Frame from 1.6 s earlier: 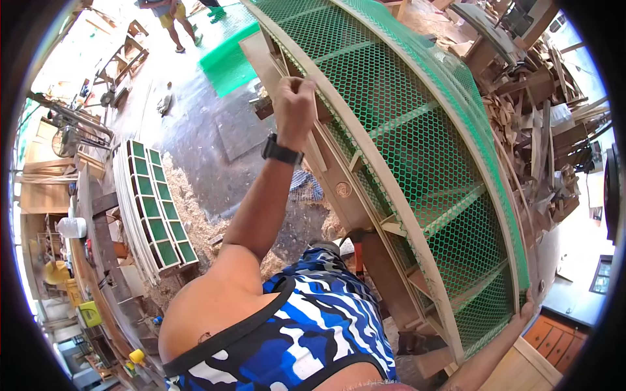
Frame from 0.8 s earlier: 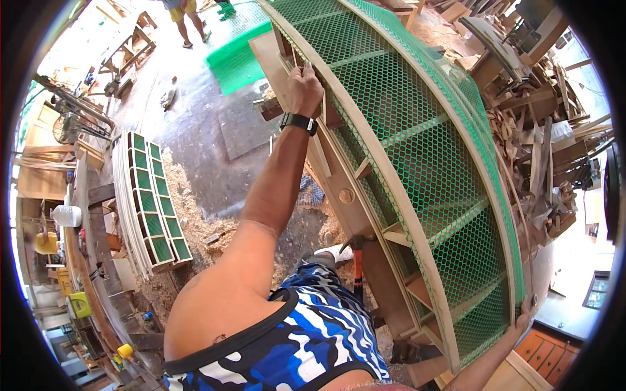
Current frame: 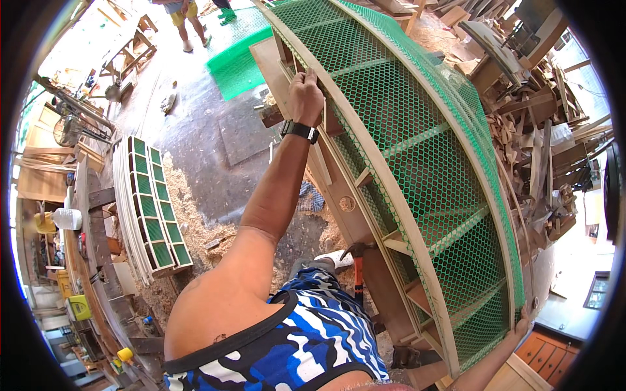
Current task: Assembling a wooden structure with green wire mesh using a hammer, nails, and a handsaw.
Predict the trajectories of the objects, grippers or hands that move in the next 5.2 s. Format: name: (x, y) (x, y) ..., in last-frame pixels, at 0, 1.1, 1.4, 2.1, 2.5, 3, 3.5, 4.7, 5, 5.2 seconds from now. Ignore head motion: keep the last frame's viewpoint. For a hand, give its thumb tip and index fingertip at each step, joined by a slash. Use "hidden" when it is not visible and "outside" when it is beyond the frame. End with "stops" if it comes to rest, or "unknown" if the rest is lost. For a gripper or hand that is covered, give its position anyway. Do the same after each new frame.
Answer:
wooden frame with green mesh: (416, 171) (417, 167) (419, 169) (409, 188) (458, 210) (459, 214) (481, 225) (485, 298) stops
left hand: (308, 67)/(315, 82) (310, 69)/(308, 77) (323, 68)/(322, 74) (366, 47)/(334, 28) (477, 179)/(491, 175) (470, 179)/(485, 176) (469, 177)/(484, 177) (453, 262)/(469, 261) (382, 330)/(393, 329) (365, 348)/(372, 346)
right hand: (525, 305)/(525, 301) (525, 308)/(523, 302) (524, 308)/(521, 302) (523, 308)/(521, 302) (520, 317)/(519, 312) (516, 325)/(514, 321) (517, 320)/(515, 318) (509, 329)/(503, 327) (474, 326)/(473, 325) (476, 314)/(478, 309)

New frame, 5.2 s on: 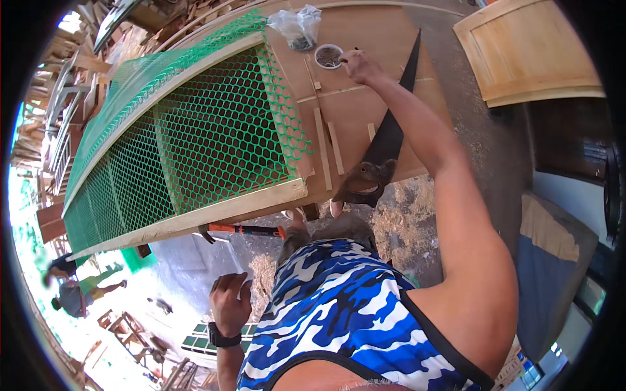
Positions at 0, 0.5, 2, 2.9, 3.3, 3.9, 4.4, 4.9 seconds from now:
short wooden strip: (322, 149) (322, 149) (322, 149) (322, 149) (322, 149) (322, 149) (322, 149) (181, 136)
left hand: (245, 283)/(244, 276) (263, 294)/(259, 287) (305, 254)/(307, 240) (336, 195)/(329, 182) (324, 190)/(323, 184) (212, 255)/(206, 250) (134, 241)/(131, 237) (122, 116)/(126, 108)
right hand: (346, 62)/(342, 58) (326, 58)/(323, 53) (334, 51)/(331, 48) (343, 169)/(338, 165) (342, 185)/(335, 181) (327, 140)/(324, 126) (377, 111)/(381, 107) (163, 144)/(172, 114)

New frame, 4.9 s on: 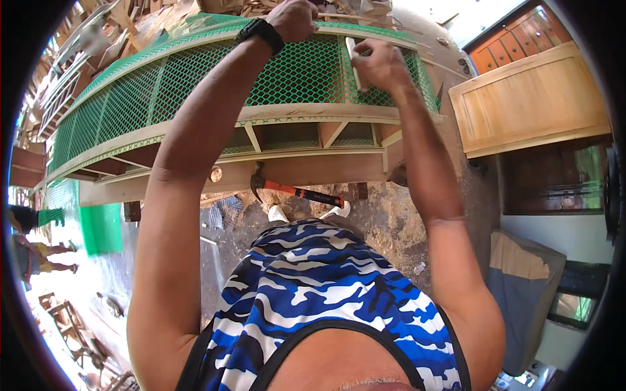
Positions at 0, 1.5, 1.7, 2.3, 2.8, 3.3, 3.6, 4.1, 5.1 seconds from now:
short wooden strip: (355, 64) (376, 141) (375, 130) (434, 153) (450, 124) (467, 129) (457, 133) (448, 127) hidden
left hand: (313, 18)/(313, 16) (290, 25)/(283, 20) (290, 27)/(283, 20) (290, 25)/(284, 22) (296, 27)/(288, 22) (296, 26)/(289, 23) (295, 27)/(289, 22) (309, 33)/(308, 32) (191, 181)/(187, 186)
right hand: (353, 56)/(359, 46) (386, 145)/(389, 139) (378, 153)/(380, 143) (443, 154)/(433, 142) (449, 149)/(447, 139) (457, 146)/(457, 138) (455, 153)/(451, 145) (449, 135)/(442, 128) (411, 149)/(413, 144)

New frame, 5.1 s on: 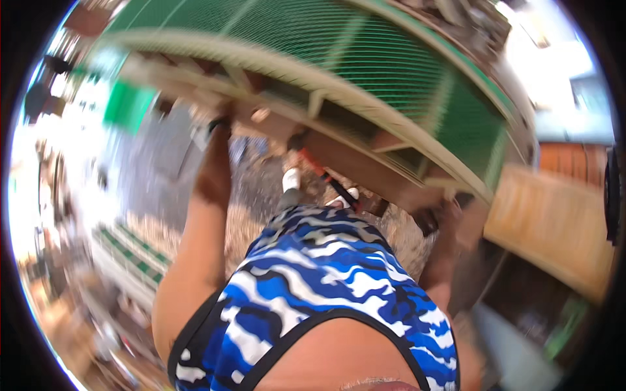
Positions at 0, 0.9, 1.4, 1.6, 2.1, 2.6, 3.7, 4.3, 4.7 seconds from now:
short wooden strip: hidden (446, 80) (440, 89) (441, 87) (437, 96) (436, 96) (437, 110) stops
wooden frame with green mesh: (274, 34) (274, 34) (274, 34) (274, 34) (274, 34) (274, 34) (274, 34) (353, 96) (352, 102)
left hand: (233, 105)/(227, 107) (444, 123)/(422, 117) (442, 123)/(424, 118) (442, 117)/(420, 112) (427, 134)/(424, 120) (429, 132)/(418, 124) (424, 35)/(428, 26) (411, 34)/(422, 27) (408, 34)/(421, 27)
right hand: (444, 199)/(448, 196) (516, 157)/(524, 148) (502, 151)/(507, 144) (501, 151)/(505, 143) (501, 149)/(503, 141) (499, 150)/(502, 142) (489, 113)/(489, 96) (471, 103)/(473, 89) (472, 103)/(473, 91)

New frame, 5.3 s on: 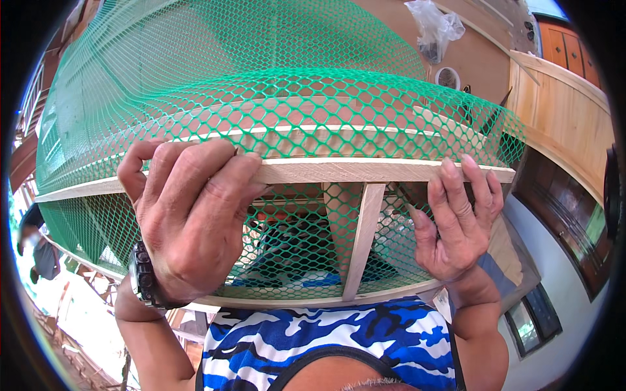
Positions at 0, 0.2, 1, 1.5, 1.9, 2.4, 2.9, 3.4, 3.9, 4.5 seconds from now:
wooden frame with green mesh: (259, 230) (260, 230) (265, 219) (262, 224) (262, 222) (262, 218) (263, 222) (260, 222) (242, 251) (218, 230)
left hand: (244, 189)/(248, 160) (244, 188)/(249, 160) (244, 172)/(254, 143) (238, 173)/(250, 143) (242, 169)/(248, 139) (245, 165)/(257, 133) (244, 161)/(250, 132) (247, 168)/(253, 149) (306, 218)/(265, 193) (299, 199)/(273, 183)
right hand: (424, 212)/(432, 175) (425, 211)/(432, 175) (427, 200)/(433, 167) (426, 200)/(431, 162) (425, 202)/(431, 162) (422, 203)/(432, 163) (419, 203)/(430, 159) (424, 197)/(432, 160) (416, 207)/(438, 172) (377, 290)/(414, 247)

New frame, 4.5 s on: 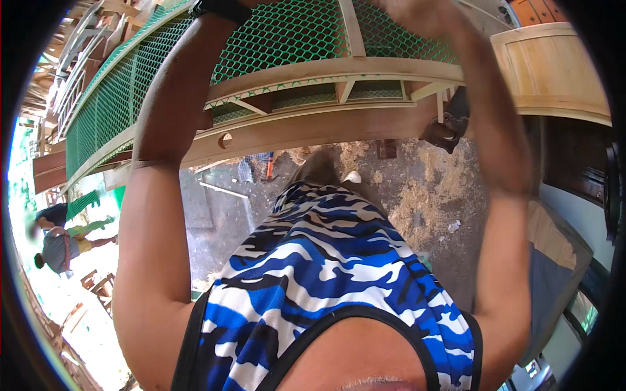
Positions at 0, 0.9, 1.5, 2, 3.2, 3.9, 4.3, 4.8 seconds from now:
wooden frame with green mesh: (235, 54) (232, 54) (230, 52) (232, 59) (230, 52) (228, 58) (179, 63) (177, 66)
right hand: outside (391, 74)/(398, 55) (352, 111)/(360, 78) (360, 108)/(368, 81) (433, 85)/(479, 82) (361, 98)/(386, 59) (367, 96)/(390, 59) (372, 89)/(393, 55)

